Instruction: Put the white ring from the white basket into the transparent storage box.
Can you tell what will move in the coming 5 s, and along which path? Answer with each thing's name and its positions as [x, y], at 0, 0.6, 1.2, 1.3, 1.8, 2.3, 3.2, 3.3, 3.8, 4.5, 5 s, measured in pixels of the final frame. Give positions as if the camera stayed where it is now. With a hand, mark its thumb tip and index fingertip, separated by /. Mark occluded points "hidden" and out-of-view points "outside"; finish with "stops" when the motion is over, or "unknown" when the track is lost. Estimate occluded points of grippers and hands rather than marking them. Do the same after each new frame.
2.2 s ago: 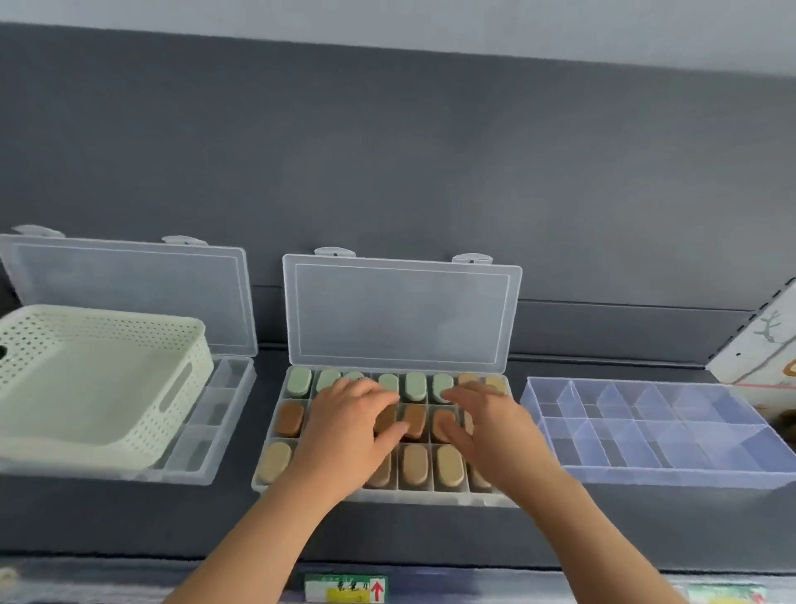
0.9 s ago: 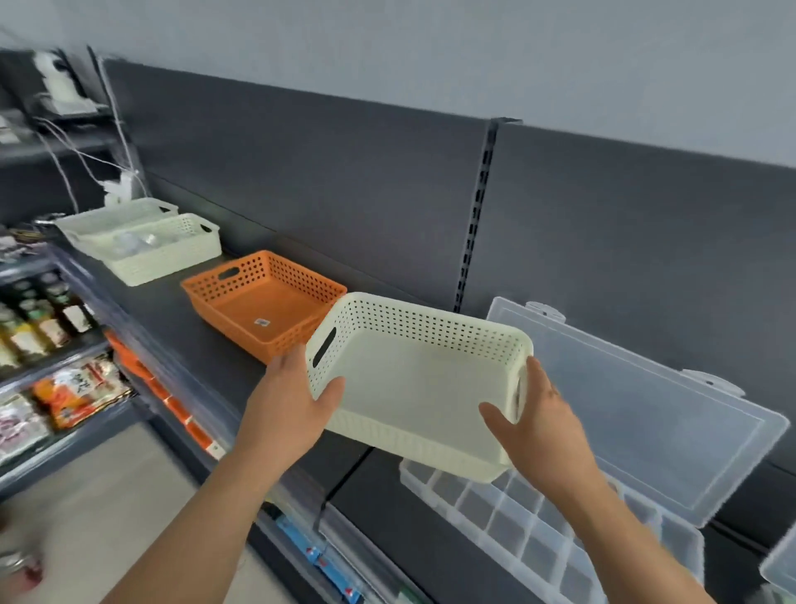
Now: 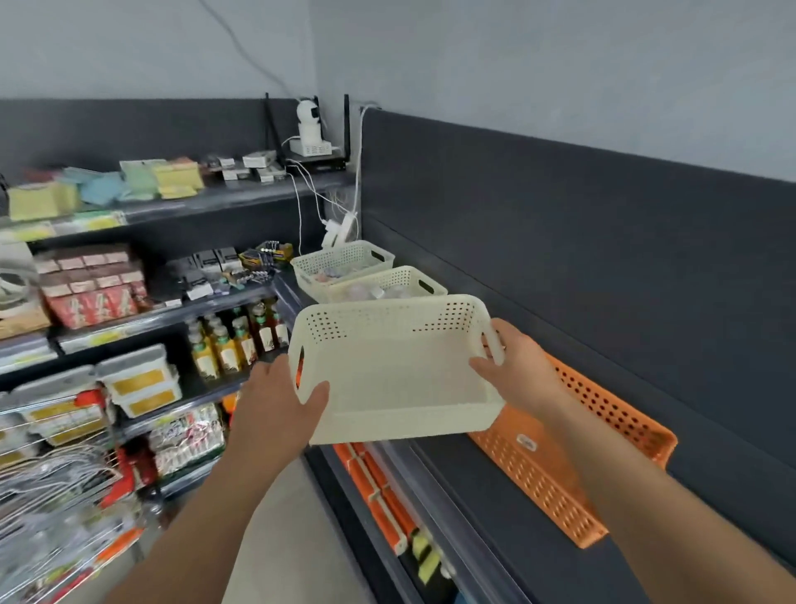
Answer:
pale greenish-white perforated basket: [396, 369] [405, 340] [422, 358] [422, 358] [409, 374] [409, 374] [409, 374] [409, 374] hidden hidden hidden
cream perforated basket: [386, 289] [386, 289] [386, 289] [386, 289] [376, 301] [378, 301] [415, 286] [426, 311] outside hidden hidden
left hand: [324, 379]/[304, 374] [348, 339]/[344, 337] [360, 324]/[349, 316] [351, 312]/[339, 306] [344, 297]/[339, 305] [345, 302]/[344, 306] [376, 247]/[375, 253] [391, 264]/[376, 274] [591, 565]/[551, 578] unknown
right hand: [471, 356]/[477, 338] [452, 312]/[450, 299] [454, 311]/[459, 296] [443, 297]/[451, 285] [419, 288]/[433, 281] [420, 280]/[430, 275] [491, 314]/[514, 302] [512, 359]/[522, 354] unknown

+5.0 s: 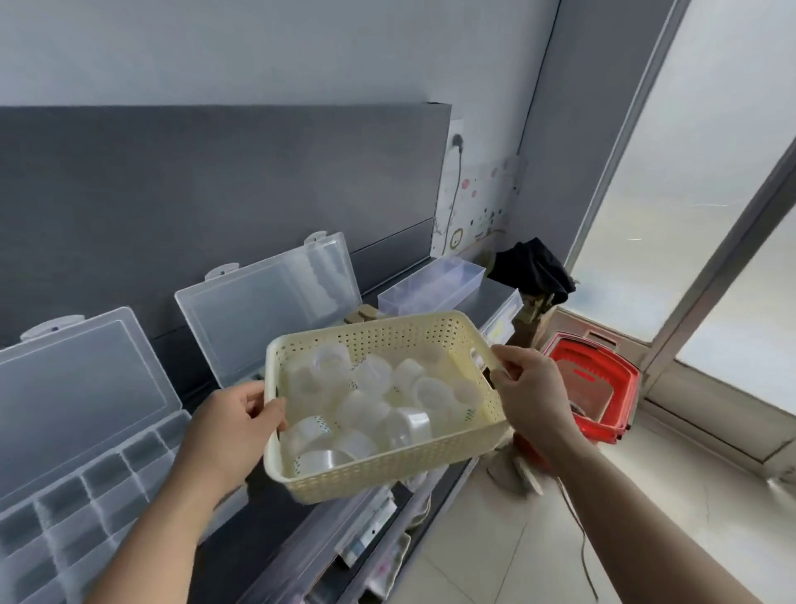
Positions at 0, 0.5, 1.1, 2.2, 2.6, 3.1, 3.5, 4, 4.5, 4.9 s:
cream perforated basket: [386, 403] [359, 327] [344, 333] stops
white translucent tape ring: hidden hidden hidden [371, 270] [395, 296] [394, 305] [399, 314] stops
white translucent tape ring: hidden hidden hidden [392, 261] [404, 265] [402, 279] [402, 283] [392, 307] stops
left hand: [281, 401]/[294, 416] [289, 342]/[292, 341] [277, 342]/[246, 340] [388, 270]/[374, 252] [408, 289]/[397, 282] [411, 299]/[396, 288] [405, 301]/[390, 290] [386, 279]/[375, 268] [347, 306]/[335, 298] [321, 328]/[297, 316]
right hand: [496, 369]/[485, 347] [425, 291]/[412, 295] [383, 295]/[375, 285] [402, 251]/[392, 241] [416, 253]/[406, 244] [416, 265]/[403, 258] [416, 270]/[403, 262] [406, 299]/[389, 291] [387, 282]/[372, 276] [361, 310]/[343, 305]

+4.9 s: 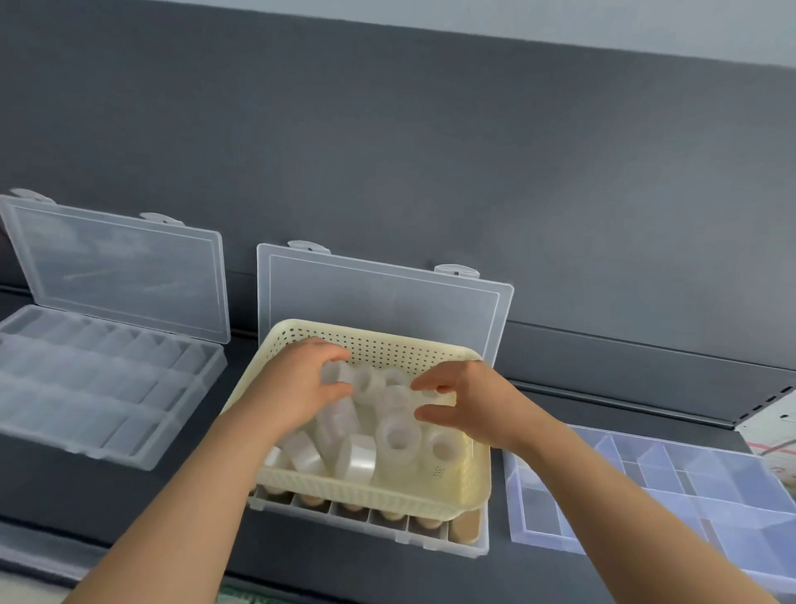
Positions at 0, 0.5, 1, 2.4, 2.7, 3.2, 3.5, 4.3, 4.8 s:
white translucent tape ring: hidden hidden [328, 381] [596, 456] [595, 462] [584, 465] stops
white translucent tape ring: hidden hidden [388, 388] [689, 428] [682, 433] [617, 439] [590, 445] stops
left hand: [352, 384]/[352, 347] [349, 376]/[349, 344] [331, 378]/[344, 367] [599, 436]/[595, 429] [605, 445]/[595, 438] [543, 421]/[537, 401] [537, 427]/[527, 398] [363, 431]/[348, 392] [370, 440]/[375, 419]
right hand: [414, 410]/[409, 381] [388, 391]/[385, 376] [392, 381]/[389, 370] [678, 448]/[673, 411] [675, 453]/[667, 419] [612, 457]/[602, 425] [587, 459]/[573, 413] [423, 441]/[406, 390] [393, 455]/[385, 419]

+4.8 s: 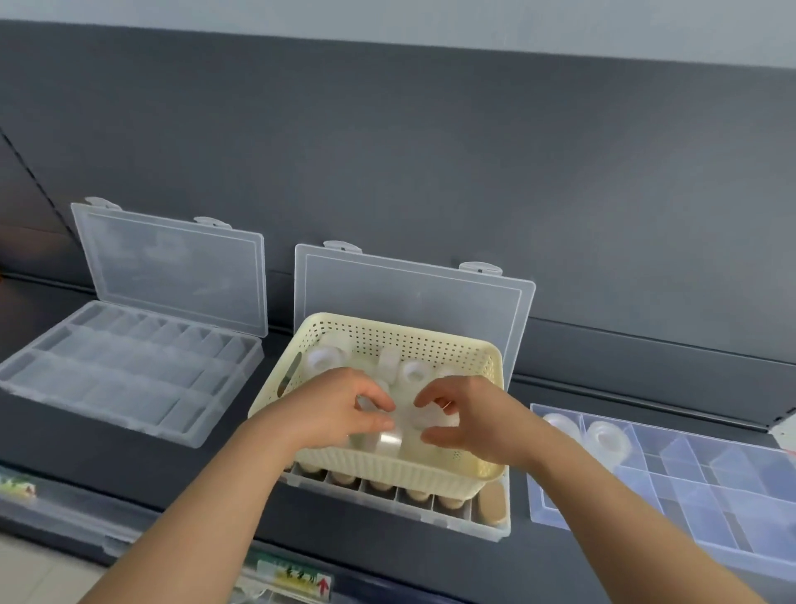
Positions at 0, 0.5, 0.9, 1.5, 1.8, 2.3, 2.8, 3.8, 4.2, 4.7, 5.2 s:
white translucent tape ring: [371, 406] [387, 407] [453, 355] [677, 440] [658, 456] [673, 476] stops
white translucent tape ring: hidden [414, 408] [491, 359] [751, 424] [754, 425] [674, 436] [677, 452] [683, 458] stops
white translucent tape ring: hidden hidden hidden hidden hidden hidden hidden [374, 386] [346, 369] [347, 350] [593, 386]
white translucent tape ring: hidden hidden hidden hidden hidden hidden hidden [417, 370] [395, 363] [399, 351] [677, 397]
left hand: [397, 421]/[401, 404] [384, 424]/[396, 380] [462, 374]/[455, 327] [707, 464]/[687, 414] [691, 472]/[670, 435] [618, 419]/[604, 392] [627, 433]/[620, 404] [381, 384]/[372, 365] [349, 374]/[339, 375] [348, 353]/[340, 348] [606, 401]/[597, 355]
right hand: [418, 436]/[410, 403] [417, 412]/[409, 401] [507, 366]/[498, 357] [764, 427]/[748, 416] [764, 427]/[747, 413] [674, 449]/[663, 424] [696, 441]/[677, 424] [424, 362]/[414, 344] [383, 365]/[376, 344] [391, 362]/[385, 336] [671, 418]/[672, 371]

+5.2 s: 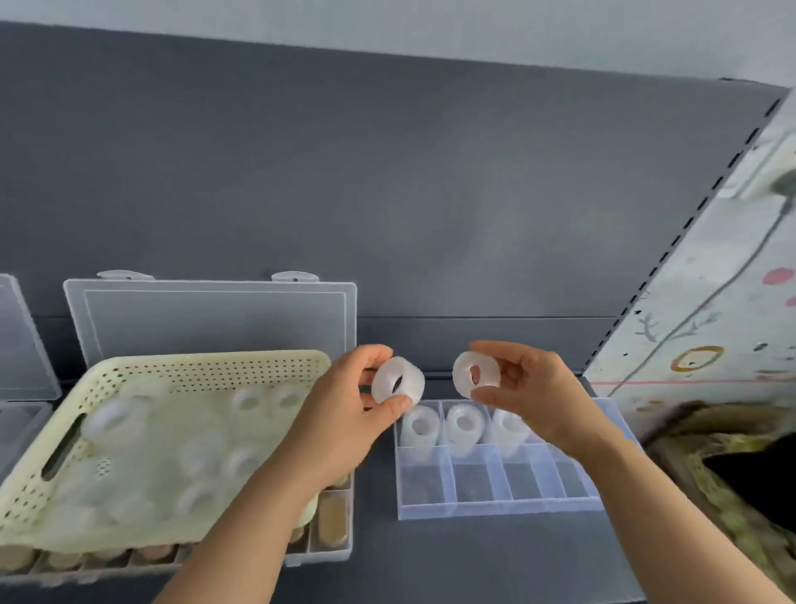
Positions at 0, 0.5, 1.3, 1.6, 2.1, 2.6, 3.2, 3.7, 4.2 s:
white translucent tape ring: [398, 382] [559, 412] [551, 440] stops
white translucent tape ring: [475, 374] [622, 388] [558, 414] [548, 421] stops
white translucent tape ring: hidden hidden hidden hidden hidden [193, 451] [149, 420] [228, 387] [526, 412]
white translucent tape ring: hidden hidden hidden hidden hidden [233, 403] [241, 407] [317, 384] [609, 415]
left hand: [408, 395]/[397, 351] [576, 428]/[562, 385] [509, 404]/[502, 386] [504, 403]/[497, 384] [398, 382]/[389, 356] [206, 448]/[199, 422] [167, 436]/[147, 408] [247, 410]/[232, 360] [546, 439]/[531, 392]
right hand: [472, 395]/[469, 350] [616, 391]/[621, 371] [556, 423]/[552, 392] [555, 420]/[546, 395] [451, 367]/[441, 348] [242, 399]/[242, 374] [224, 419]/[231, 381] [304, 402]/[313, 358] [604, 425]/[608, 387]

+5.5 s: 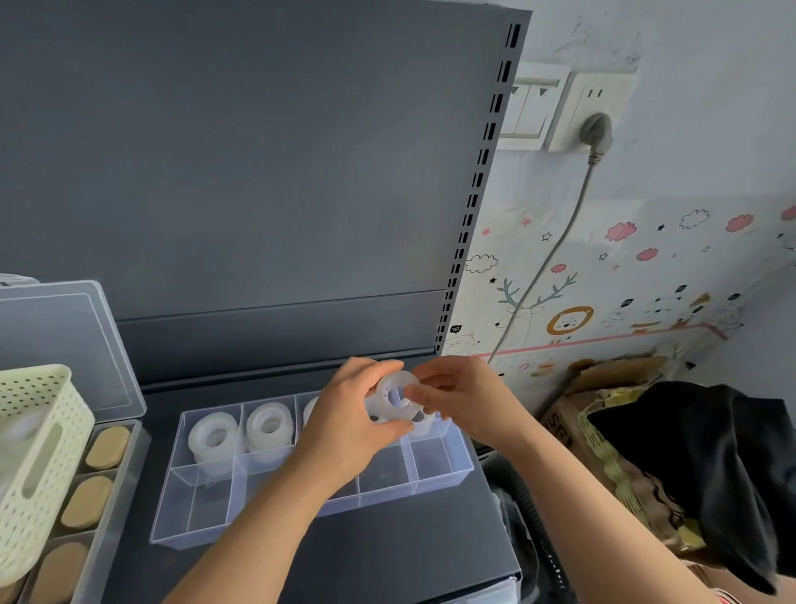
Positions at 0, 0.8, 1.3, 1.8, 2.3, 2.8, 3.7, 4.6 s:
white translucent tape ring: [397, 395] [416, 398] stops
white translucent tape ring: hidden hidden hidden outside outside outside [88, 575] [169, 487]
white translucent tape ring: hidden hidden hidden outside outside outside [189, 494] [165, 528]
left hand: [413, 424]/[404, 364] [360, 418]/[344, 371] outside outside outside outside [108, 524]/[129, 526] [96, 498]/[126, 474]
right hand: [404, 389]/[404, 390] [417, 380]/[422, 376] [122, 389]/[117, 369] outside outside outside [177, 514]/[189, 502] [173, 510]/[168, 458]

